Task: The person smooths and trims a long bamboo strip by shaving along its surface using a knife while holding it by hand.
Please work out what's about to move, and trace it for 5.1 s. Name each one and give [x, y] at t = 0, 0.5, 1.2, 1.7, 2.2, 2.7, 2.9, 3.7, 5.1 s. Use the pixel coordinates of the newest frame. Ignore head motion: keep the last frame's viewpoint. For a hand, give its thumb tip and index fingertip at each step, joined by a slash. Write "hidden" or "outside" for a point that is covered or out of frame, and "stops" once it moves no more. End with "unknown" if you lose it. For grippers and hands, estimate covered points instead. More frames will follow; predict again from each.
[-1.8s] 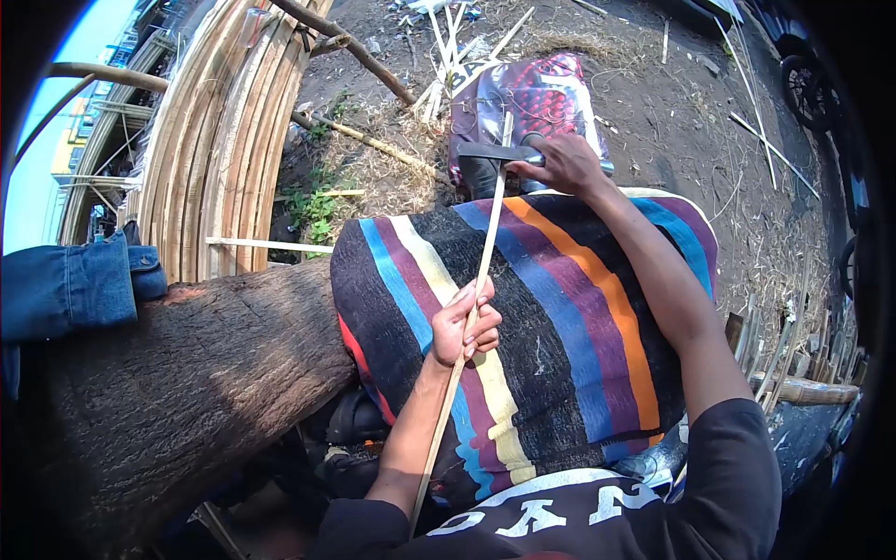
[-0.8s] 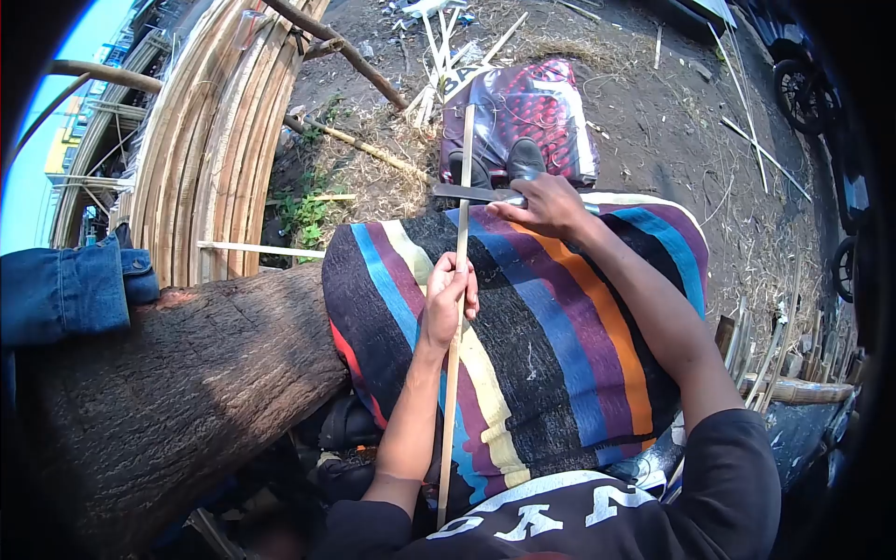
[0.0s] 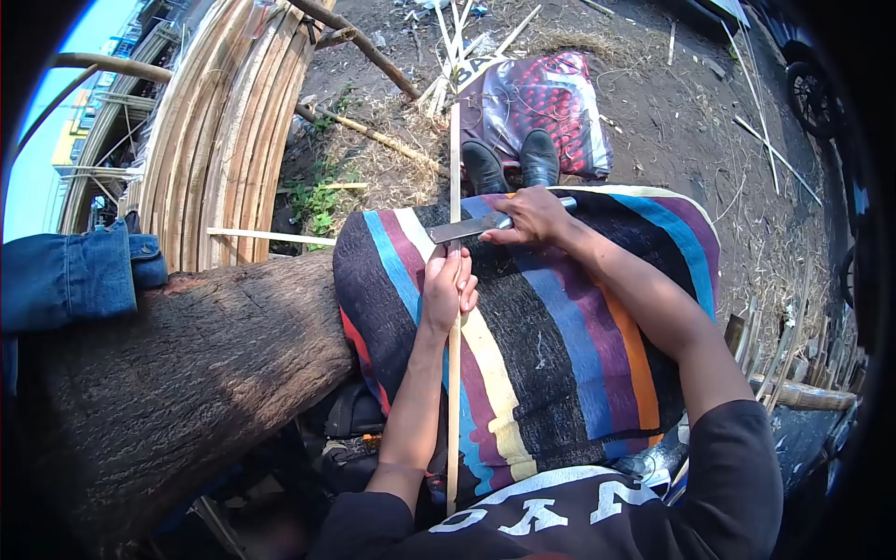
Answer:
long bamboo strip: [455, 277] [462, 288] [469, 278] [475, 278] [474, 273] [459, 280] stops
metal knife: [496, 221] [490, 243] [503, 211] [516, 159] [534, 132] [485, 237] [495, 228] [483, 230] [491, 233]
left hand: [450, 248]/[466, 253] [461, 259]/[473, 266] [465, 261]/[477, 271] [473, 266]/[483, 275] [473, 257]/[484, 265] [452, 254]/[470, 255] [457, 249]/[471, 255] [454, 253]/[465, 263] [451, 251]/[480, 260]
right hand: [483, 242]/[511, 219] [489, 249]/[512, 222] [492, 215]/[521, 195] [503, 175]/[534, 175] [527, 133]/[560, 155] [479, 256]/[514, 232] [482, 245]/[518, 225] [477, 250]/[508, 226] [483, 248]/[520, 227]

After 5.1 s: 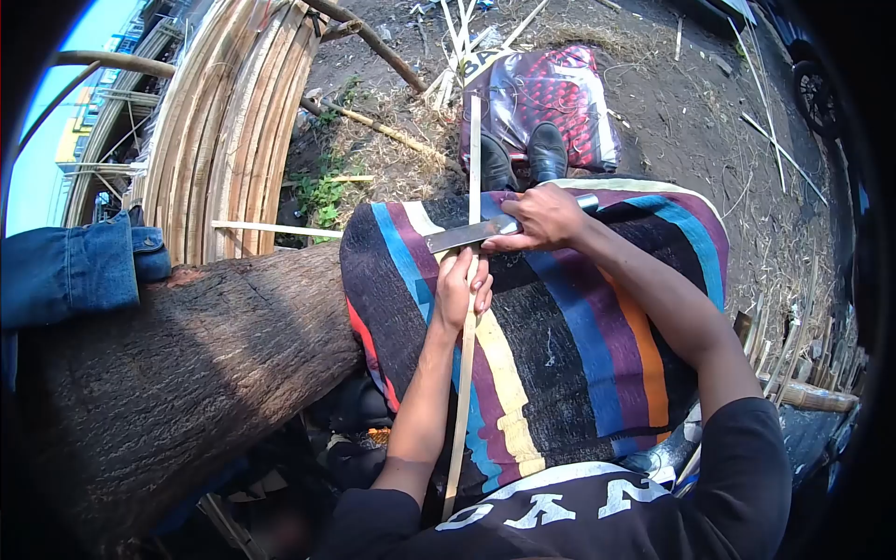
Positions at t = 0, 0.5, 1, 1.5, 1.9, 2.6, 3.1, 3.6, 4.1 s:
long bamboo strip: [472, 277] [473, 276] [470, 277] [468, 278] [472, 278] [492, 285] [475, 275] stops
metal knife: [501, 225] [512, 219] [503, 222] [513, 180] [520, 164] [575, 104] [505, 221] [510, 191] [517, 200]
left hand: [461, 242]/[489, 252] [464, 244]/[483, 253] [467, 251]/[483, 260] [464, 251]/[478, 262] [467, 253]/[480, 266] [492, 259]/[502, 273] [479, 244]/[485, 259] [477, 250]/[488, 255] [477, 251]/[487, 257]
right hand: [493, 240]/[530, 219] [499, 242]/[533, 221] [501, 239]/[525, 216] [500, 204]/[537, 192] [505, 187]/[539, 180] [560, 104]/[577, 141] [496, 239]/[536, 220] [498, 213]/[541, 204] [502, 222]/[530, 205]

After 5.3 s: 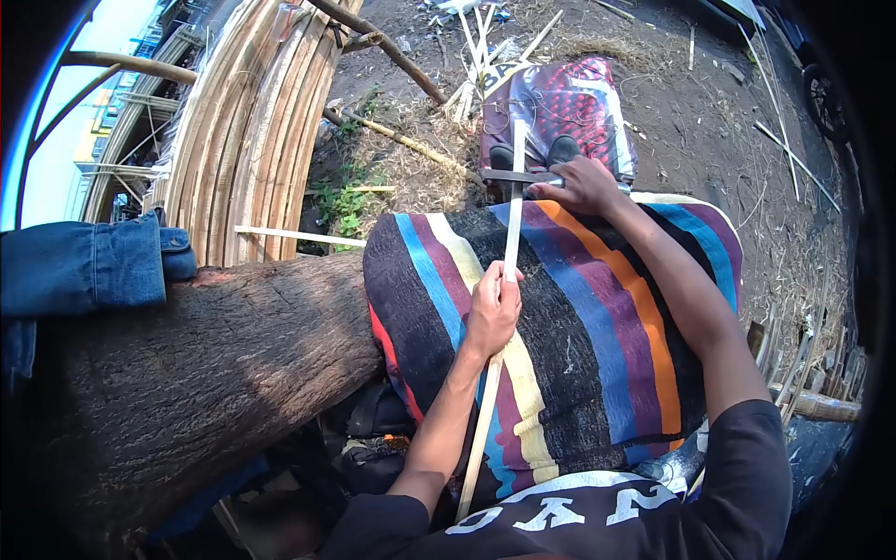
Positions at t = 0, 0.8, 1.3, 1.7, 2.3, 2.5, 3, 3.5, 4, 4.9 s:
long bamboo strip: [508, 283] [488, 296] [499, 301] [495, 288] [494, 281] [514, 295] [484, 283] [487, 282] [475, 280] [489, 284]
metal knife: [546, 178] [529, 241] [537, 242] [531, 228] [534, 192] [581, 149] [517, 240] [524, 214] [540, 197] [529, 223]
left hand: [516, 275]/[521, 280] [484, 263]/[502, 265] [496, 263]/[527, 267] [494, 253]/[508, 269] [498, 254]/[506, 270] [509, 263]/[517, 281] [479, 249]/[500, 259] [483, 251]/[495, 268] [471, 247]/[481, 264] [490, 256]/[498, 264]
right hand: [539, 178]/[570, 178] [521, 259]/[558, 238] [533, 263]/[554, 229] [527, 248]/[531, 213] [531, 192]/[557, 186] [562, 148]/[593, 167] [509, 255]/[541, 231] [514, 232]/[549, 211] [531, 209]/[564, 210] [520, 247]/[545, 212]

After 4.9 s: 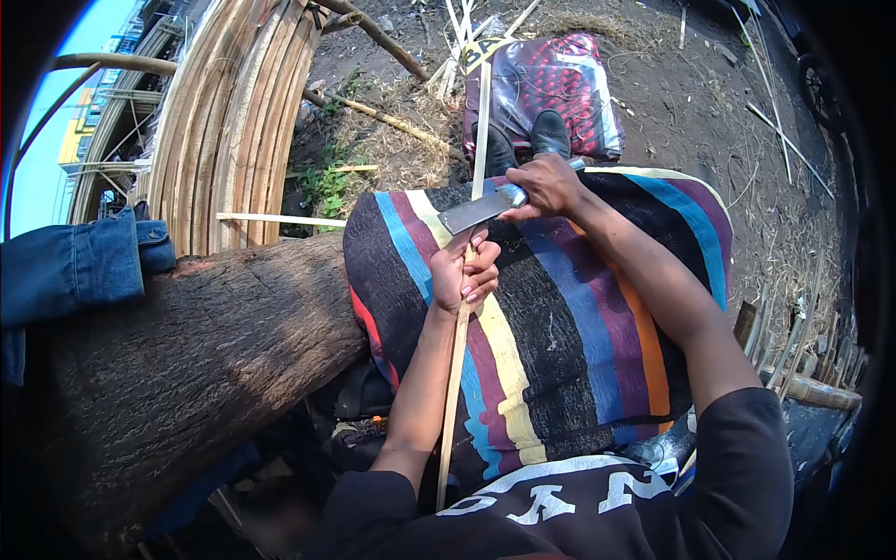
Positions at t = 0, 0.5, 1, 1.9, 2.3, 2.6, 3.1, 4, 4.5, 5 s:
long bamboo strip: [468, 260] [466, 257] [470, 269] [484, 271] [494, 292] [478, 271] [496, 269] [498, 288] [491, 272] [475, 269]
metal knife: [510, 197] [513, 177] [540, 130] [537, 130] [608, 93] [575, 92] [568, 124] [570, 115] [581, 86] [509, 211]
left hand: [468, 232]/[476, 240] [465, 219]/[471, 233] [471, 237]/[475, 254] [484, 245]/[484, 264] [494, 261]/[494, 283] [476, 243]/[478, 261] [499, 241]/[501, 260] [491, 257]/[514, 286] [481, 237]/[507, 264] [464, 236]/[498, 252]
right hand: [500, 222]/[526, 186] [503, 196]/[532, 166] [529, 144]/[561, 136] [526, 147]/[560, 133] [593, 91]/[618, 105] [565, 95]/[578, 111] [553, 127]/[586, 126] [559, 126]/[587, 121] [574, 90]/[594, 114] [501, 231]/[538, 208]

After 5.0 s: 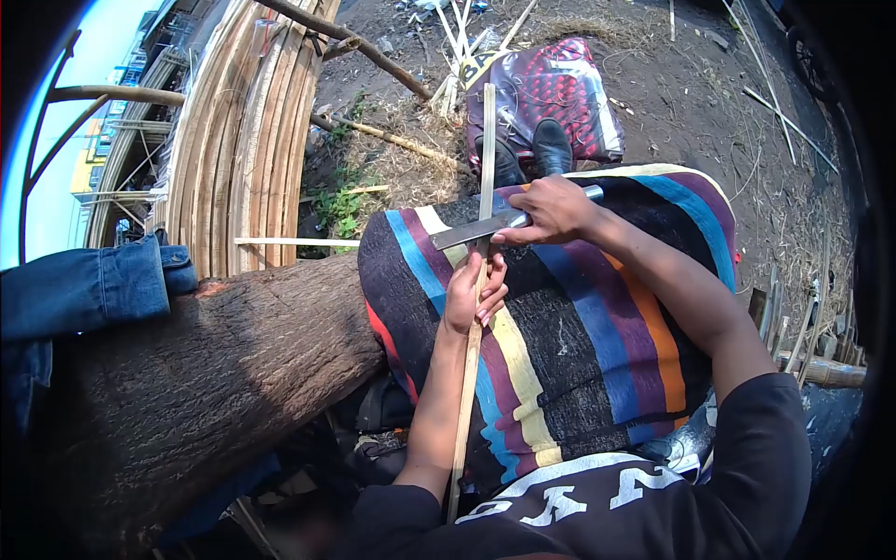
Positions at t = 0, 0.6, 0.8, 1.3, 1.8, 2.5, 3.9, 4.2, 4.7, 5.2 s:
long bamboo strip: [480, 277] [478, 278] [471, 281] [468, 273] [476, 269] [456, 268] [480, 269] [481, 273] [476, 269] [467, 277]
metal knife: [510, 220] [503, 224] [524, 181] [496, 223] [517, 202] [567, 111] [514, 165] [518, 178] [564, 96] [494, 230]
left hand: [468, 246]/[501, 259] [473, 247]/[497, 263] [464, 247]/[490, 261] [460, 245]/[480, 249] [472, 232]/[487, 240] [447, 233]/[465, 240] [472, 234]/[489, 247] [474, 244]/[490, 262] [471, 237]/[492, 249] [462, 242]/[477, 245]
right hand: [503, 239]/[538, 214] [497, 246]/[528, 215] [512, 192]/[549, 184] [488, 242]/[520, 223] [511, 220]/[535, 190] [558, 123]/[587, 131] [503, 182]/[538, 170] [517, 180]/[541, 158] [550, 95]/[578, 123] [492, 250]/[527, 225]

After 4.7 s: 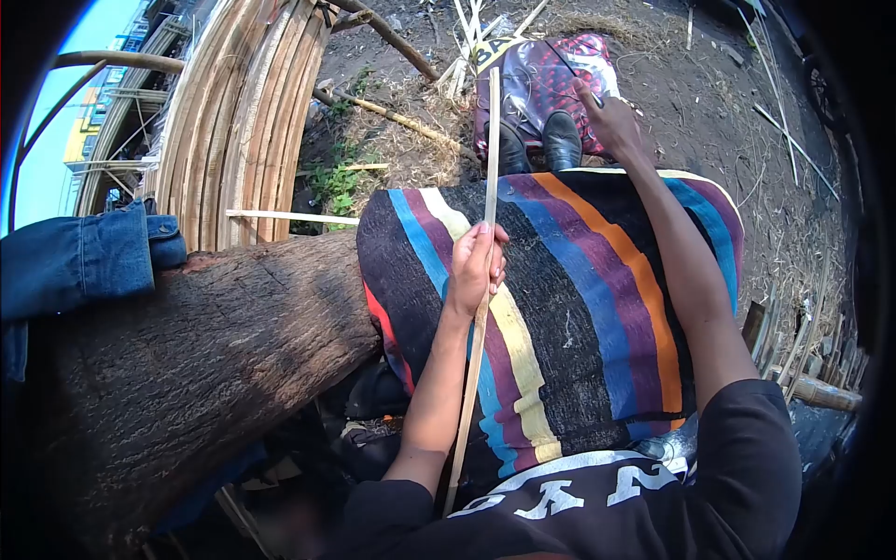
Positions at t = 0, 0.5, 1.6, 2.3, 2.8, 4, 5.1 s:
metal knife: [588, 90] [508, 219] [519, 193] [534, 167] [527, 178] [517, 202] [536, 141]
left hand: [486, 224]/[506, 238] [474, 228]/[488, 233] [472, 219]/[484, 227] [493, 229]/[508, 244] [480, 221]/[498, 233] [471, 220]/[481, 227] [482, 222]/[489, 236]
right hand: [576, 87]/[598, 118] [504, 239]/[541, 216] [510, 201]/[543, 197] [527, 183]/[560, 165] [520, 189]/[553, 186] [510, 212]/[539, 204] [522, 154]/[558, 159]

